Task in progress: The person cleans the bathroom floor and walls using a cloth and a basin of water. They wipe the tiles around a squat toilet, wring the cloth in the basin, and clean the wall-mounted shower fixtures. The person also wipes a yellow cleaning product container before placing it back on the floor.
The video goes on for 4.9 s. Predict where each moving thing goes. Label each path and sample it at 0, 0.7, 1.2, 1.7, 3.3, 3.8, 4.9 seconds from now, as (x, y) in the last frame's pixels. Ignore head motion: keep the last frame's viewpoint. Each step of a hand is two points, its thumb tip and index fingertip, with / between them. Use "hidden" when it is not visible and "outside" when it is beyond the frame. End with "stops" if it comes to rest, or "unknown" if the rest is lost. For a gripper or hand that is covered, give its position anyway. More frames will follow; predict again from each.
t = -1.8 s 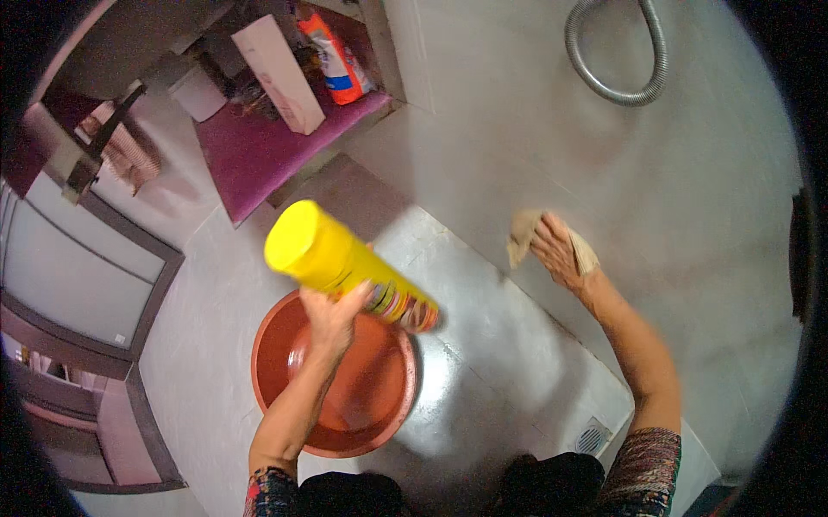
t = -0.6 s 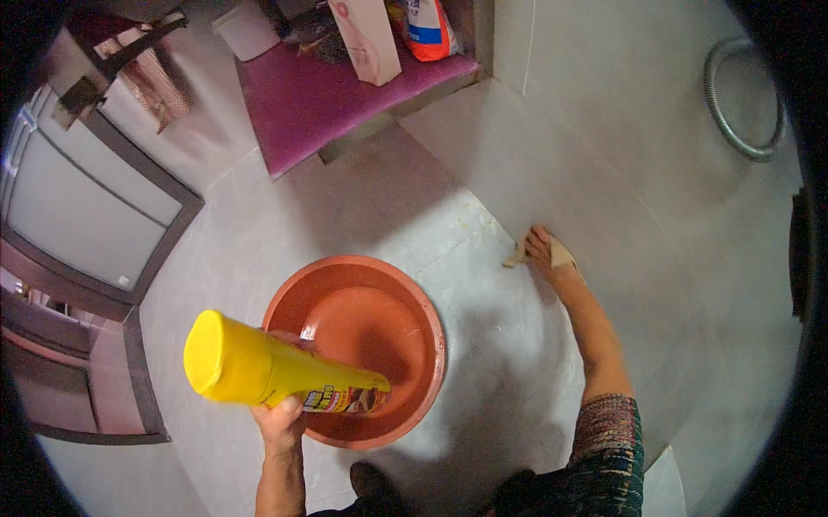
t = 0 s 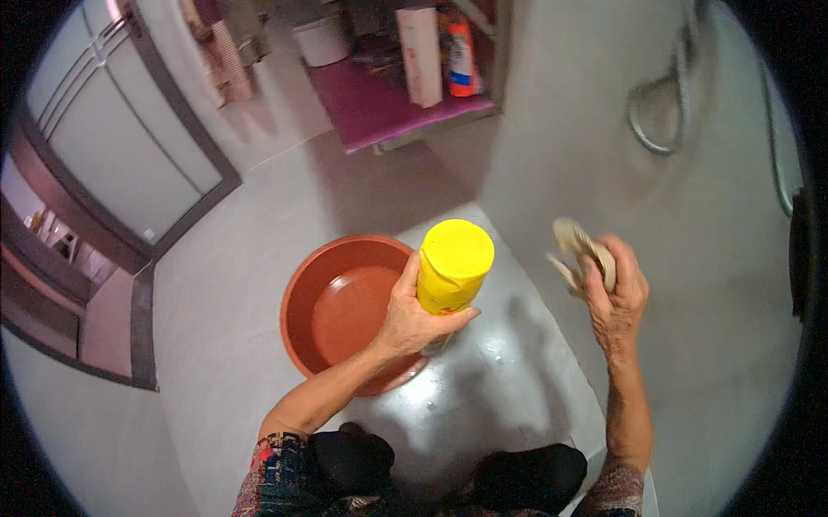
yellow spray can: (448, 284) (467, 302) (417, 284) (386, 255) (366, 262) (396, 269) (520, 433)
beige cleaning cloth: (582, 256) (504, 232) (431, 319) (413, 263) (403, 315) (434, 316) (569, 429)
left hand: (473, 311)/(448, 250) (495, 318)/(476, 259) (398, 264)/(413, 230) (368, 245)/(385, 221) (347, 249)/(370, 234) (404, 276)/(391, 244) (525, 447)/(517, 357)
right hand: (591, 261)/(600, 241) (511, 190)/(492, 196) (439, 309)/(462, 278) (400, 277)/(432, 234) (407, 272)/(421, 255) (454, 274)/(462, 259) (645, 329)/(594, 304)

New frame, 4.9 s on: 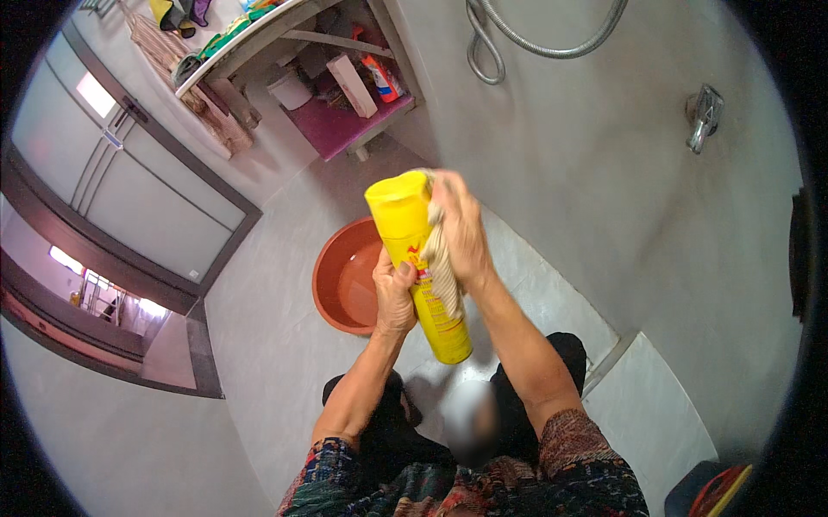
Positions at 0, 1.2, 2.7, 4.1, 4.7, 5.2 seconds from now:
yellow spray can: (419, 269) (374, 268) (406, 225) (394, 221) (393, 225) (402, 215)
beige cleaning cloth: (440, 256) (472, 304) (409, 208) (421, 231) (422, 235) (426, 228)
left hand: (407, 263)/(410, 231) (387, 271)/(383, 246) (428, 237)/(402, 215) (392, 218)/(402, 205) (393, 223)/(402, 209) (409, 234)/(413, 207)
right hand: (439, 183)/(424, 186) (485, 265)/(447, 265) (403, 221)/(409, 201) (469, 480)/(497, 485) (470, 482)/(501, 486) (514, 281)/(530, 251)

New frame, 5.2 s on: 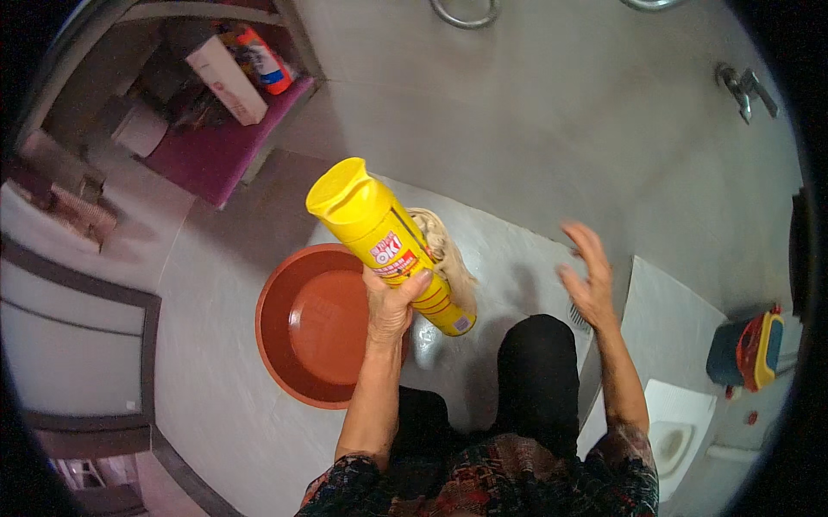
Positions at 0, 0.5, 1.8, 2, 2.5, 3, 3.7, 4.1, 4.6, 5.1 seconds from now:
yellow spray can: (395, 248) (352, 253) (378, 245) (345, 248) (336, 244) (346, 242) (359, 236) (327, 243) (272, 274) (294, 259)
beige cleaning cloth: (442, 253) (438, 299) (400, 213) (381, 227) (434, 321) (417, 233) (397, 226) (414, 274) (402, 312) (383, 272)
left hand: (426, 273)/(402, 230) (382, 267)/(357, 234) (415, 271)/(380, 230) (378, 264)/(345, 230) (341, 255)/(300, 235) (392, 253)/(341, 231) (408, 258)/(353, 226) (375, 256)/(319, 238) (320, 274)/(266, 272) (349, 263)/(282, 266)
right hand: (561, 270)/(565, 230) (422, 244)/(410, 248) (388, 162)/(353, 165) (389, 238)/(377, 217) (411, 264)/(397, 272) (428, 211)/(404, 204) (401, 209)/(378, 203) (399, 236)/(384, 253) (376, 265)/(370, 288) (375, 259)/(371, 257)

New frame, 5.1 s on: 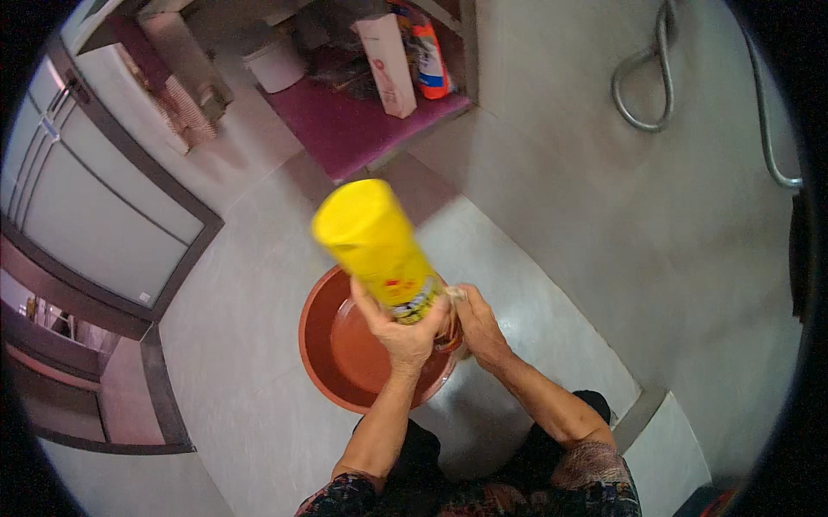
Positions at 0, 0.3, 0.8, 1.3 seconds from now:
beige cleaning cloth: (457, 310) (467, 307) (511, 254) (530, 204)
right hand: (456, 295)/(452, 291) (463, 300)/(464, 293) (519, 234)/(521, 212) (527, 185)/(532, 172)

